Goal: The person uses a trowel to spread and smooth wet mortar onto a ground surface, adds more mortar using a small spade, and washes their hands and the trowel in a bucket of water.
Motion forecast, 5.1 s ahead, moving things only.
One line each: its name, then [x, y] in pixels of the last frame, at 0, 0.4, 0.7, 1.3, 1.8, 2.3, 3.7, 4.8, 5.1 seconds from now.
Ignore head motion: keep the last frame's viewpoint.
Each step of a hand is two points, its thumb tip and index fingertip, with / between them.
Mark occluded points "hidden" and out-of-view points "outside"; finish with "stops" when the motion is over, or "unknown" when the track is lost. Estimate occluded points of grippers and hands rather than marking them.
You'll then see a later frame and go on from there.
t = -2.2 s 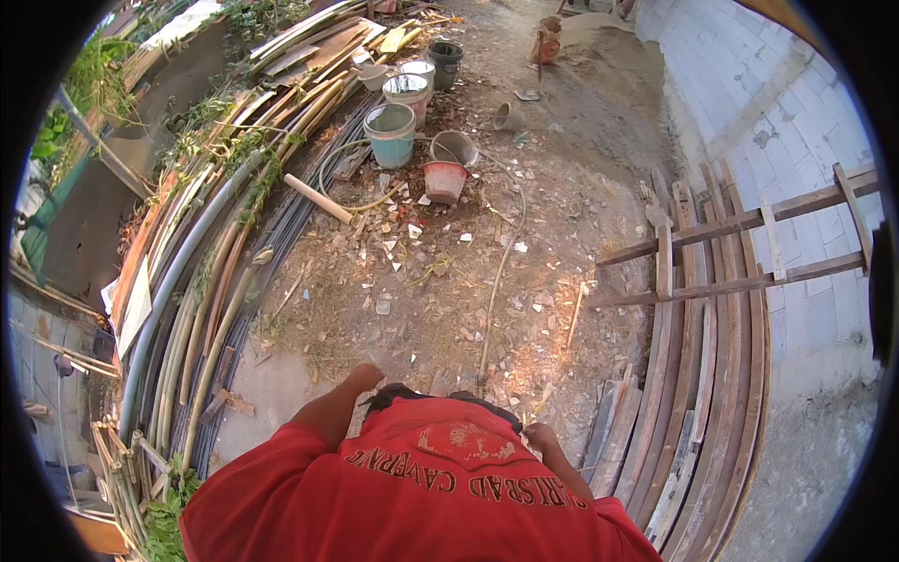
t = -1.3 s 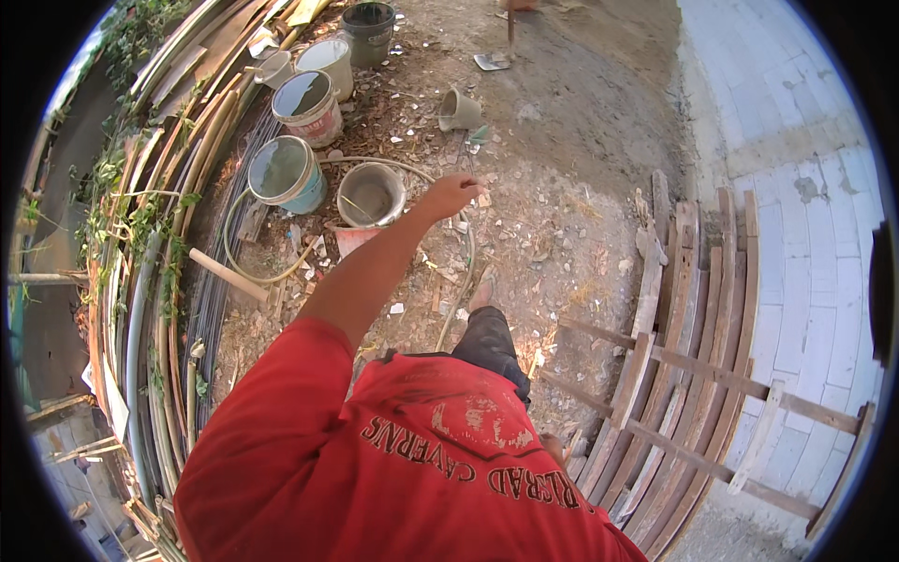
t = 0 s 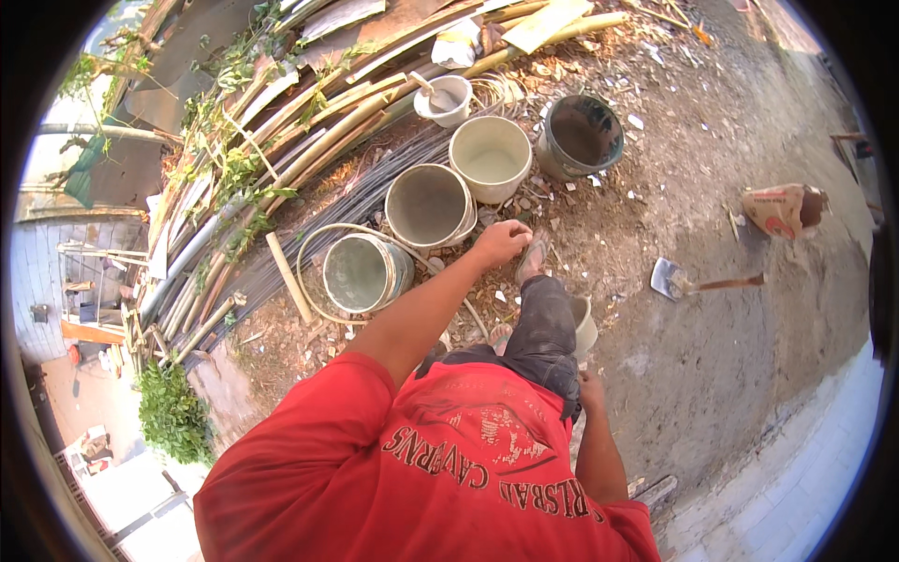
wooden-handled metal trowel: [435, 94] [435, 94] [435, 94] [435, 105] [567, 152] hidden [691, 391] [658, 404] [657, 397]
left hand: [529, 237]/[528, 235] [430, 183]/[426, 183] [434, 98]/[435, 88] [411, 108]/[407, 103] [549, 177]/[542, 166] [503, 246]/[500, 240] [713, 288]/[707, 278] [687, 381]/[684, 381] [713, 365]/[716, 367]
right hand: [576, 376]/[577, 374] [556, 244]/[573, 245] [563, 211]/[574, 209] [555, 204]/[563, 207] [553, 157]/[556, 169] [573, 177]/[574, 183] [675, 393]/[672, 401] [672, 389]/[664, 392] [663, 398]/[655, 402]

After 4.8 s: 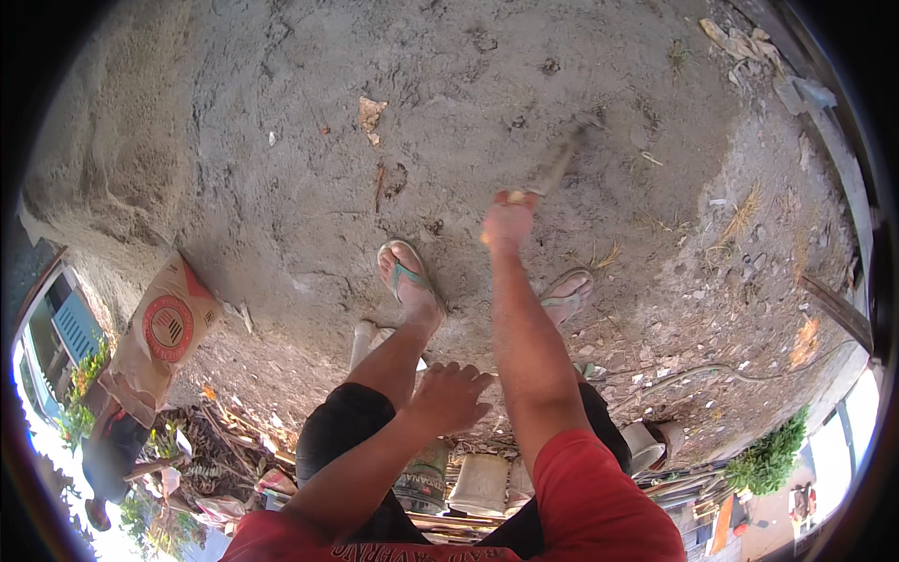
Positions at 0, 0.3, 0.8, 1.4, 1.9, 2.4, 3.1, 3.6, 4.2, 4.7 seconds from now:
wooden-handled metal trowel: [553, 171] [544, 191] [472, 107] [483, 23] [456, 82] [497, 42] [434, 104] [473, 58] outside outside
torn brown paper scrap: [371, 115] [371, 115] [379, 152] hidden hidden hidden hidden hidden hidden hidden
left hand: [484, 405]/[487, 377] [369, 203]/[359, 180] [393, 161]/[392, 165] [525, 421]/[528, 414] [562, 404]/[568, 391] [500, 299]/[500, 296] [483, 345]/[464, 344] [529, 196]/[485, 158] [493, 238]/[450, 222] [457, 185]/[416, 183]
right hand: [502, 190]/[524, 188] [536, 185]/[556, 190] [444, 151]/[471, 146] [456, 63]/[468, 74] [410, 119]/[422, 123] [488, 105]/[520, 83] [477, 105]/[480, 92] [510, 40]/[509, 27] outside outside

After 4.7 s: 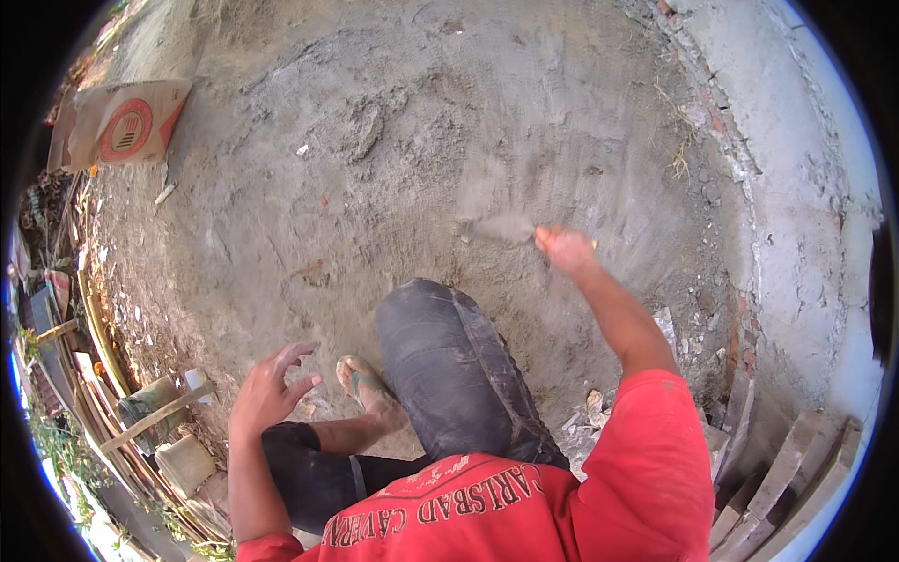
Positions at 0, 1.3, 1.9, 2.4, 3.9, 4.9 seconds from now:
wooden-handled metal trowel: [511, 229] [587, 236] [452, 183] [630, 272] [571, 201] [639, 164]
left hand: [320, 380]/[309, 350] [376, 370]/[386, 310] [376, 381]/[383, 329] [357, 375]/[363, 325] [354, 407]/[366, 348] [330, 385]/[332, 335]
right hand: [539, 240]/[549, 238] [581, 265]/[593, 269] [455, 200]/[464, 211] [613, 268]/[604, 281] [560, 218]/[559, 231] [631, 168]/[616, 180]

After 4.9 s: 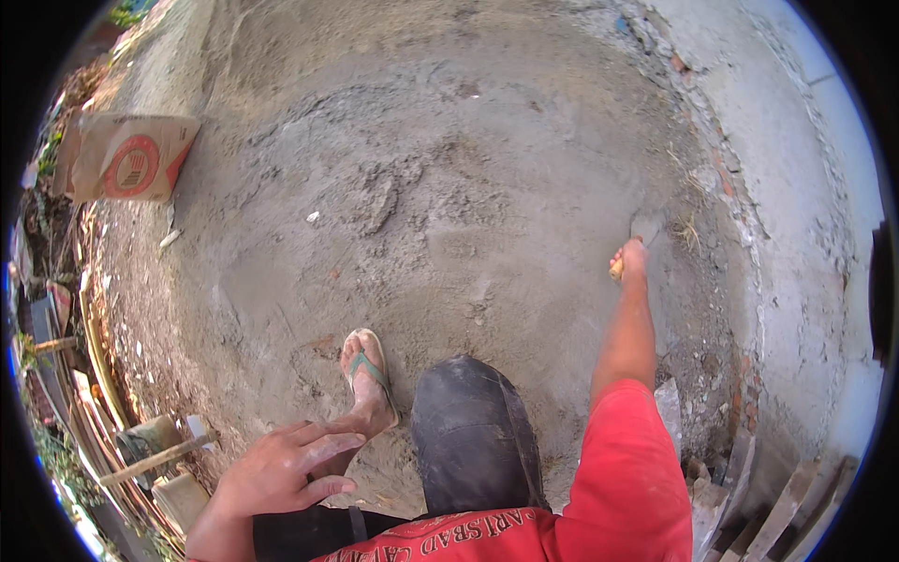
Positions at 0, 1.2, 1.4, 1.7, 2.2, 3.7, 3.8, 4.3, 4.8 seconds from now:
wooden-handled metal trowel: [642, 233] [415, 278] [418, 340] [472, 278] hidden [645, 218] [665, 207] [515, 126] [422, 138]
left hand: [356, 492]/[355, 445] [354, 518]/[351, 477] [356, 514]/[353, 473] [368, 519]/[367, 477] [363, 512]/[366, 469] [524, 242]/[519, 224] [536, 229]/[531, 217] [398, 288]/[407, 265] [435, 270]/[442, 250]
right hand: [634, 238]/[619, 250] [421, 299]/[437, 304] [439, 356]/[451, 346] [499, 285]/[512, 277] [489, 385]/[503, 379] [629, 242]/[646, 246] [646, 227]/[651, 244] [513, 131]/[509, 153] [438, 154]/[454, 154]

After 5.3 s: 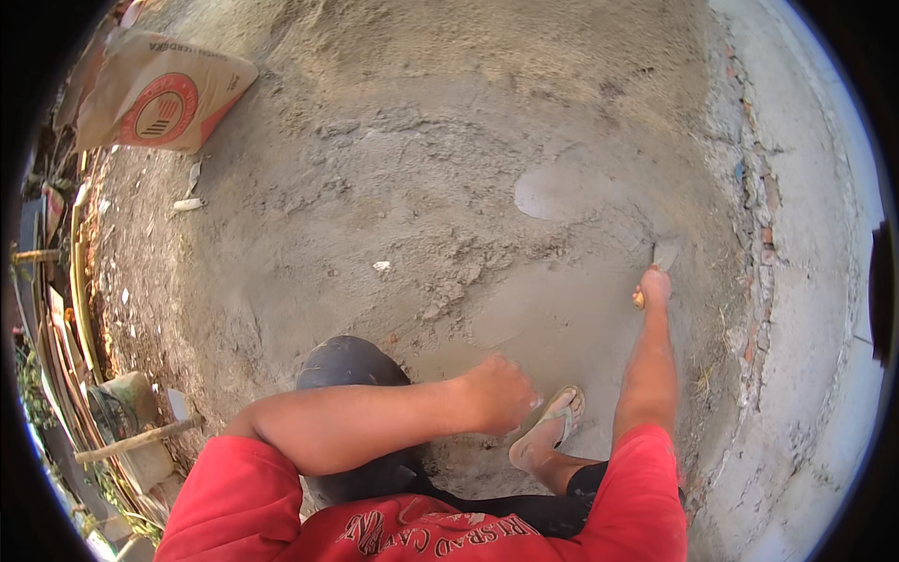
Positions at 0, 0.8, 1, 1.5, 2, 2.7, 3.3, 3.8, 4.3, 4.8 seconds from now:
wooden-handled metal trowel: [662, 257] [530, 221] [626, 247] [555, 316] [491, 276] [601, 276] [655, 408] [423, 351] [478, 213] [403, 258]
left hand: [511, 425]/[523, 400] [506, 445]/[513, 424] [503, 454]/[511, 432] [507, 446]/[518, 424] [505, 447]/[514, 424] [494, 452]/[497, 429] [488, 473]/[476, 445] [493, 458]/[496, 445] [483, 462]/[492, 444] [575, 400]/[573, 390]
right hand: [651, 261]/[644, 270] [543, 254]/[559, 252] [619, 259]/[617, 272] [563, 304]/[548, 321] [499, 318]/[512, 320] [602, 295]/[597, 310] [640, 392]/[622, 397] [453, 360]/[469, 359] [491, 237]/[506, 241] [404, 286]/[411, 293]

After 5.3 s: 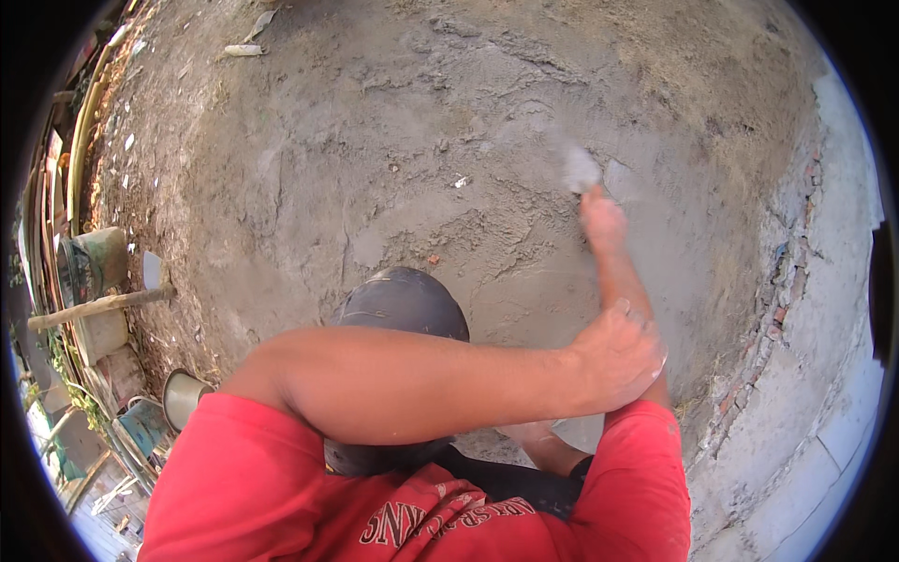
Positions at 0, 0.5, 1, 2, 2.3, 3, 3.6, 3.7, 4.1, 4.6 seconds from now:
wooden-handled metal trowel: [583, 171] [489, 252] [370, 204] [433, 70] [343, 283] [409, 219] [606, 114] [624, 121] [520, 83] [593, 94]
left hand: [644, 373]/[646, 360] [628, 397]/[636, 383] [640, 384]/[636, 367] [677, 292]/[688, 245] [670, 291]/[690, 247] [671, 316]/[690, 283] [673, 353]/[694, 320] [677, 350]/[698, 316] [698, 374]/[730, 330] [691, 395]/[723, 342]
right hand: [593, 203]/[602, 206] [484, 270]/[487, 283] [391, 218]/[387, 234] [434, 97]/[450, 92] [365, 256]/[382, 250] [423, 241]/[438, 240] [614, 128]/[609, 140] [629, 136]/[615, 147] [530, 95]/[519, 112] [590, 94]/[579, 111]

